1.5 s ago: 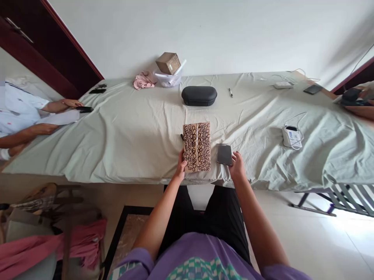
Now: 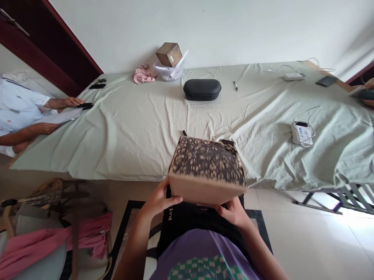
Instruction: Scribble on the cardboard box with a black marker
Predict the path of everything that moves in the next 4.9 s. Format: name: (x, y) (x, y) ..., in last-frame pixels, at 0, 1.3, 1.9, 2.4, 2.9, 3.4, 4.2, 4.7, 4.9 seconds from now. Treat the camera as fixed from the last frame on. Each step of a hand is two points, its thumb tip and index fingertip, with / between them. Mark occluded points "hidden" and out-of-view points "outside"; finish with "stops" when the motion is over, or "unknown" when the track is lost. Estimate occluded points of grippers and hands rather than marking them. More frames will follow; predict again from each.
cardboard box covered in black scribbles: (207, 171) (207, 168) (223, 189) (200, 175) (204, 182) (209, 158) (206, 148) (202, 146) (202, 146)
left hand: (180, 198)/(179, 183) (179, 174)/(188, 172) (194, 194)/(192, 170) (186, 192)/(167, 173) (192, 184)/(183, 165) (202, 168)/(188, 150) (212, 168)/(190, 144) (208, 166)/(186, 144) (207, 165)/(185, 145)
right hand: (216, 206)/(219, 172) (219, 190)/(233, 166) unknown

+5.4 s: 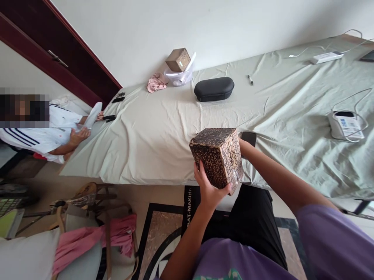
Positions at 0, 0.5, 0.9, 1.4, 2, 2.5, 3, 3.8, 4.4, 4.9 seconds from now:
cardboard box covered in black scribbles: (217, 159) (206, 162) (217, 165) (207, 164) (208, 160) (209, 160) (206, 154) (212, 155) (222, 153) (225, 154)
black marker: hidden (208, 129) (242, 134) (224, 161) (222, 139) (236, 141) (227, 149) (238, 148) (250, 172) (255, 172)
left hand: (230, 183)/(200, 162) (219, 187)/(193, 167) (222, 190)/(204, 174) (218, 186)/(198, 175) (204, 165)/(193, 152) (203, 161)/(193, 147) (207, 166)/(184, 150) (216, 175)/(199, 155) (231, 179)/(220, 158) (235, 178)/(223, 158)

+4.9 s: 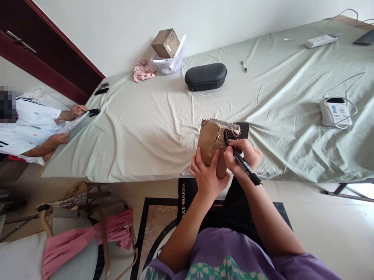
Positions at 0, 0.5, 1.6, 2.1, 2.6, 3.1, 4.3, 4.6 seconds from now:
cardboard box covered in black scribbles: (217, 145) (218, 145) (217, 144) (216, 142) (215, 143) (190, 146) (188, 148) (188, 148)
black marker: (245, 166) (257, 169) (246, 169) (244, 168) (242, 166) (259, 160) (227, 131) hidden
left hand: (227, 170)/(215, 150) (226, 171)/(216, 151) (227, 170)/(215, 150) (229, 169)/(216, 149) (226, 168)/(214, 149) (199, 167)/(175, 153) (193, 167)/(171, 154) (193, 167)/(171, 154)
right hand: (229, 148)/(229, 149) (236, 150)/(235, 154) (229, 149)/(229, 153) (226, 152)/(227, 155) (228, 147)/(227, 149) (252, 156)/(249, 148) (218, 143)/(223, 130) (219, 132)/(221, 125)

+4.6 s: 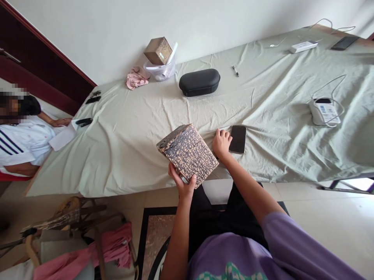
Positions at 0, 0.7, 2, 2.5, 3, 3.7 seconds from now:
cardboard box covered in black scribbles: (188, 155) (189, 155) (203, 148) (212, 140) (216, 141) (217, 140)
left hand: (195, 174)/(171, 162) (195, 174)/(171, 162) (199, 160)/(181, 146) (221, 150)/(193, 136) (225, 152)/(201, 139) (226, 152)/(201, 139)
right hand: (217, 136)/(219, 129) (217, 133)/(213, 135) (224, 147)/(218, 151) (229, 146)/(227, 140) unknown

